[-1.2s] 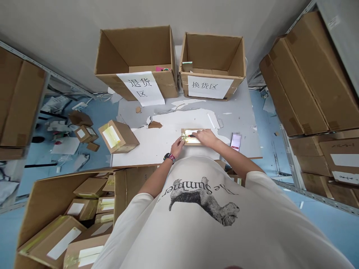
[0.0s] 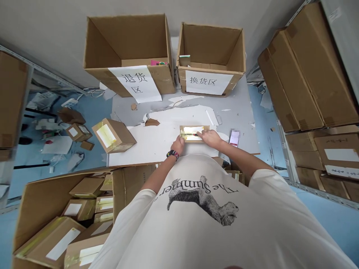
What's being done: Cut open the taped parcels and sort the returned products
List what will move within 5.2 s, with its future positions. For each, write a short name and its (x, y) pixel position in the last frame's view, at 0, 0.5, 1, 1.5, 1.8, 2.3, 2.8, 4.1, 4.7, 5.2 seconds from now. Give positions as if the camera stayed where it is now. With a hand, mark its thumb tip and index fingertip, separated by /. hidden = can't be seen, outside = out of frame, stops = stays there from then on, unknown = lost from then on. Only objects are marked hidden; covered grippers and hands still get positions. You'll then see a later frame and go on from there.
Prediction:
red and black utility knife: (199, 134) (213, 133) (215, 137) (222, 135) (217, 132) (207, 128) (218, 136) (216, 136) (218, 137) (219, 130)
left hand: (182, 138)/(181, 137) (183, 137)/(182, 137) (183, 138)/(182, 138) (182, 137)/(179, 129) (197, 144)/(201, 136) (200, 145)/(202, 137) (199, 145)/(201, 136) (199, 144)/(201, 136) stops
right hand: (205, 136)/(200, 134) (219, 137)/(213, 134) (223, 140)/(219, 139) (227, 140)/(224, 139) (217, 136)/(217, 130) (207, 133)/(208, 126) (220, 137)/(217, 134) (222, 138)/(219, 138) (221, 139)/(220, 138) (223, 135)/(219, 131)

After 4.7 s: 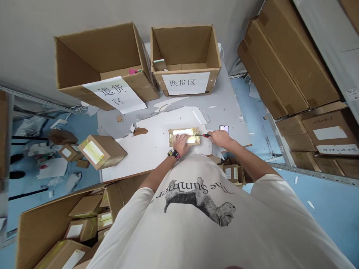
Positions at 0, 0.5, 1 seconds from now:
red and black utility knife: (206, 135) (206, 129) (172, 140)
left hand: (190, 146)/(191, 137) (188, 144)/(190, 137) (173, 138)/(174, 138)
right hand: (210, 137)/(210, 136) (210, 133)/(207, 130) (180, 145)/(176, 141)

